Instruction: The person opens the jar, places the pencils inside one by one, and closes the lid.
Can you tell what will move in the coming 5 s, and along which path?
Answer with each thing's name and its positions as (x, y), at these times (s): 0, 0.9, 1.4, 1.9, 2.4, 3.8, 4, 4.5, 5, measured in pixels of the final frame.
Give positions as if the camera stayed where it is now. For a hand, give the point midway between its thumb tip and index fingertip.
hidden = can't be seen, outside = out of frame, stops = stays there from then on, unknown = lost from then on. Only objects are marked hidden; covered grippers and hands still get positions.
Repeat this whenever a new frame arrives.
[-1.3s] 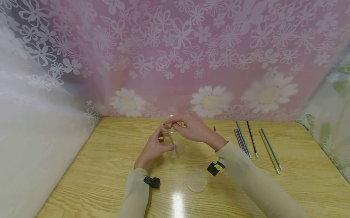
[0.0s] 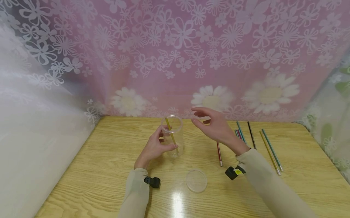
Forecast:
red striped pencil: (218, 147) (218, 147) (218, 147) (218, 146) (219, 146) (220, 132) (220, 128) (215, 118) (211, 105)
right hand: (195, 114) (216, 121) (219, 129) (218, 132) (220, 134) (226, 115) (226, 111) (224, 101) (224, 90)

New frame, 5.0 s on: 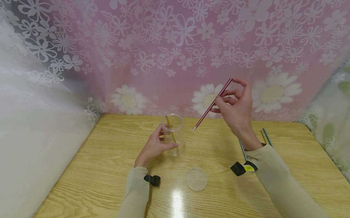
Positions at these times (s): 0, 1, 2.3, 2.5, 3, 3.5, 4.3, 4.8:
red striped pencil: (213, 104) (194, 101) (180, 123) (179, 127) (179, 132) (179, 133) (177, 136) (174, 136)
right hand: (226, 89) (208, 85) (182, 109) (180, 114) (179, 119) (180, 121) (177, 127) (180, 123)

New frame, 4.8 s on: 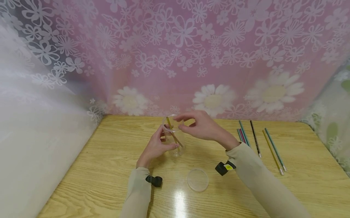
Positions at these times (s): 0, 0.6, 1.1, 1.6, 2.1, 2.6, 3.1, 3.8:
right hand: (180, 123) (196, 119) (215, 120) (231, 120) (244, 120) (251, 124) (255, 125) (255, 128)

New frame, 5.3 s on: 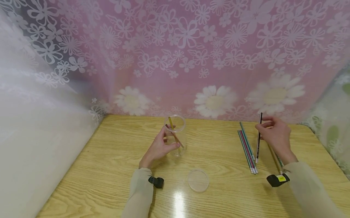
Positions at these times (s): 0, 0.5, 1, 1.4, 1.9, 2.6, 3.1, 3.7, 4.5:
black pencil: (259, 137) (251, 130) (242, 120) (236, 116) (228, 109) (216, 102) (205, 101) (194, 106) (183, 119)
right hand: (262, 122) (258, 116) (253, 109) (249, 106) (243, 99) (230, 93) (219, 92) (204, 95) (187, 109)

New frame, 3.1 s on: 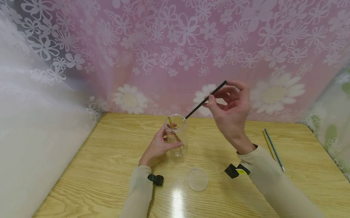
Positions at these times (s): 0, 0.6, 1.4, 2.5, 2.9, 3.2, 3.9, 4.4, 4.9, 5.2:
black pencil: (206, 100) (194, 105) (183, 118) (180, 130) (180, 133) (179, 133) (180, 136) stops
right hand: (220, 90) (205, 94) (187, 108) (181, 118) (181, 120) (181, 121) (187, 126) (199, 122) (221, 119) (235, 119)

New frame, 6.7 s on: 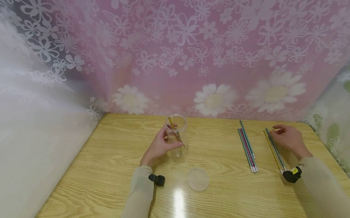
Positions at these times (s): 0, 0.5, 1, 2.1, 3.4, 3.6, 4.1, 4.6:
teal pencil: (276, 149) (277, 150) (280, 152) (285, 149) (266, 133) (262, 130) (255, 122) (246, 114)
right hand: (274, 130) (273, 133) (277, 133) (288, 125) (283, 119) (280, 116) (279, 109) (275, 101)

